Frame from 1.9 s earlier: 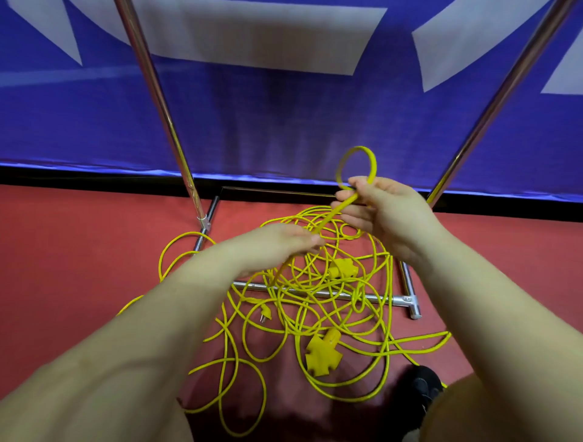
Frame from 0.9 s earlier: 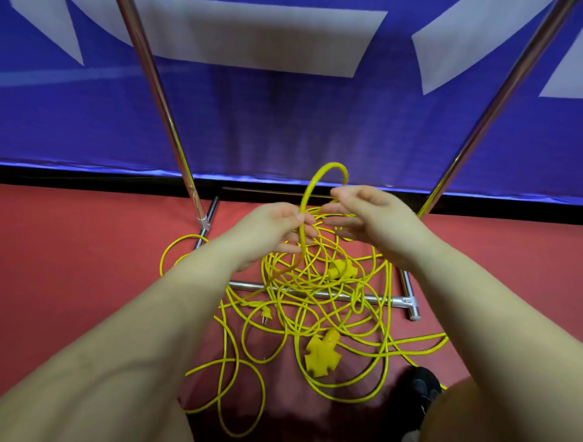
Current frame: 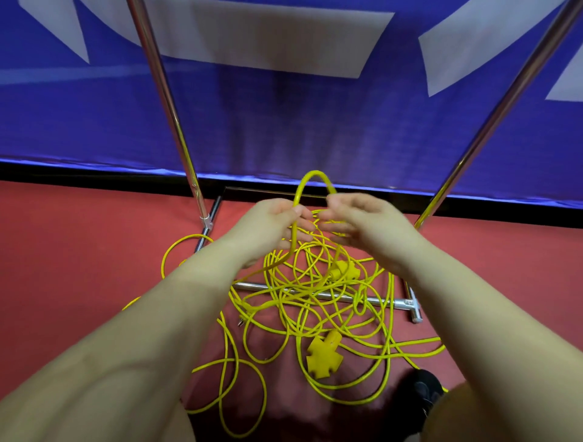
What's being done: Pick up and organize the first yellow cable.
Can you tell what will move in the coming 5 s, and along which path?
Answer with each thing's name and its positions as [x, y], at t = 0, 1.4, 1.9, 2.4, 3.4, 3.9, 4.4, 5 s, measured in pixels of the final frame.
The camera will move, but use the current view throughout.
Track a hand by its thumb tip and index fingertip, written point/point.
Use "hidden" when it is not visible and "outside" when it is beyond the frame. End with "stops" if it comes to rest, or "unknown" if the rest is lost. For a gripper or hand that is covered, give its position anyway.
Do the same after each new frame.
yellow extension cable: [294, 235] [279, 229] [287, 240] [312, 229] [313, 233] [313, 239] [302, 239] [329, 238]
left hand: [303, 206]/[316, 217] [263, 154]/[280, 152] [295, 217]/[304, 227] [308, 232]/[320, 236] [314, 236]/[323, 244] [282, 179]/[297, 180] [307, 217]/[316, 220] [329, 254]/[338, 254]
right hand: [326, 202]/[321, 200] [258, 244]/[253, 255] [328, 178]/[317, 183] [331, 188]/[324, 193] [356, 172]/[346, 179] [302, 223]/[304, 228] [341, 175]/[333, 181] [358, 175]/[352, 177]

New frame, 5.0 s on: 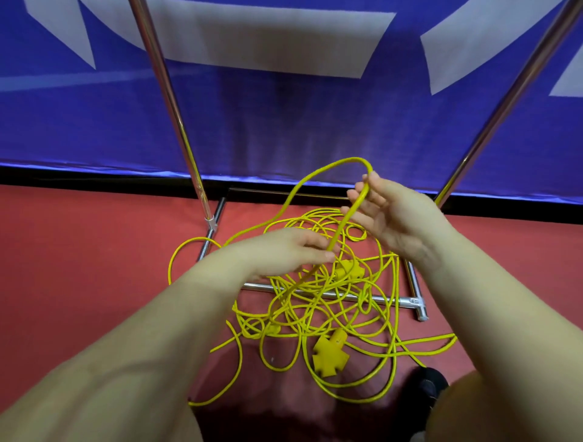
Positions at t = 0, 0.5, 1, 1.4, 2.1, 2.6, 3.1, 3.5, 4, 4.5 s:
yellow extension cable: [335, 237] [317, 233] [316, 239] [333, 232] [334, 236] [319, 239] [324, 232] [319, 232] [324, 214] [351, 244]
left hand: [336, 252]/[345, 252] [295, 181]/[309, 181] [320, 211]/[331, 212] [313, 200]/[327, 199] [309, 194]/[323, 191] [300, 185]/[311, 191] [323, 238]/[333, 242] [306, 193]/[319, 189] [298, 234]/[311, 208] [333, 270]/[360, 251]
right hand: [363, 173]/[357, 176] [306, 243]/[306, 245] [336, 201]/[331, 199] [334, 200]/[334, 203] [322, 224]/[320, 229] [306, 260]/[305, 258] [360, 180]/[353, 186] [307, 242]/[308, 246] [364, 177]/[358, 182] [403, 158]/[396, 161]

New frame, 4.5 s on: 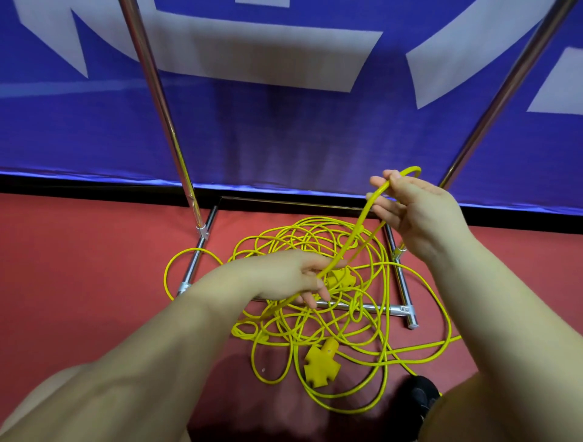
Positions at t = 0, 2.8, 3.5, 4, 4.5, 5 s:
yellow extension cable: [341, 253] [258, 224] [236, 214] [225, 214] [227, 275] [234, 304]
left hand: [323, 279]/[349, 260] [235, 228]/[218, 249] [221, 207]/[186, 228] [196, 243]/[188, 253] [207, 280]/[202, 285] [179, 282]/[180, 276]
right hand: [389, 170]/[383, 173] [280, 203]/[274, 208] [257, 202]/[248, 203] [277, 176]/[265, 178] [257, 227]/[244, 233] [243, 241]/[234, 248]

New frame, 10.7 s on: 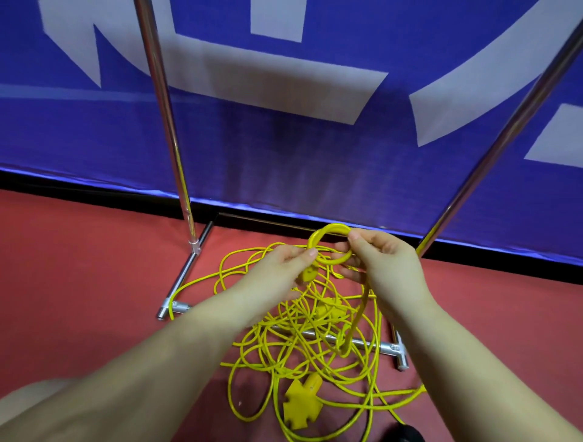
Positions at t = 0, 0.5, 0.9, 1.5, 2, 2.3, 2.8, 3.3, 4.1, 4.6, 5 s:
yellow extension cable: [328, 262] [323, 281] [319, 270] [327, 254] [319, 249] [336, 280] [325, 261] [316, 259] [312, 263] [299, 243] [303, 307]
left hand: [317, 248]/[319, 257] [309, 246]/[325, 253] [291, 234]/[311, 238] [282, 219]/[299, 218] [320, 257]/[325, 263] [313, 288]/[324, 279] [324, 264]/[326, 259] [250, 209]/[254, 212] [243, 195]/[261, 204] [229, 223]/[231, 234] [297, 267]/[306, 278]
right hand: [349, 231]/[340, 234] [326, 244]/[327, 244] [325, 238]/[329, 238] [347, 227]/[342, 217] [381, 221]/[382, 213] [388, 225]/[390, 216] [326, 258]/[322, 256] [320, 262]/[323, 291] [326, 302]/[345, 319] [348, 271]/[348, 268] [313, 292]/[323, 300]

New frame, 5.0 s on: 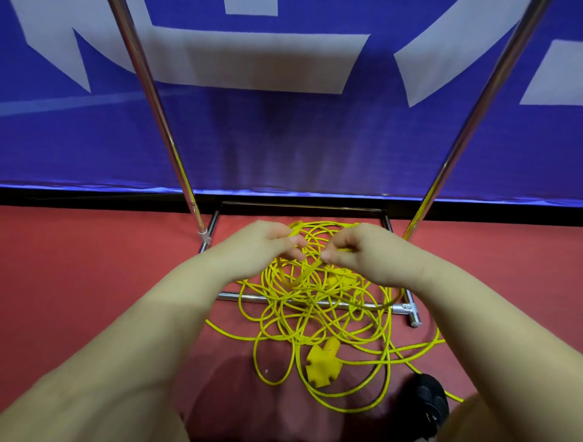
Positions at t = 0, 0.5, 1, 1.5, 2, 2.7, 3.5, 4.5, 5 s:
yellow extension cable: [308, 271] [291, 246] [299, 268] [297, 262] [289, 276] [297, 278] [305, 268] [285, 287] [298, 275]
left hand: [298, 235]/[308, 245] [264, 209]/[278, 219] [316, 237]/[321, 252] [263, 208]/[274, 221] [292, 249]/[297, 259] [271, 208]/[277, 220] [320, 247]/[333, 255] [251, 208]/[263, 216] [302, 235]/[312, 248]
right hand: [315, 256]/[325, 262] [345, 208]/[348, 210] [316, 230]/[321, 225] [333, 261]/[340, 267] [327, 234]/[340, 239] [337, 276]/[356, 288] [355, 202]/[352, 205] [325, 229]/[336, 225] [317, 236]/[334, 240]

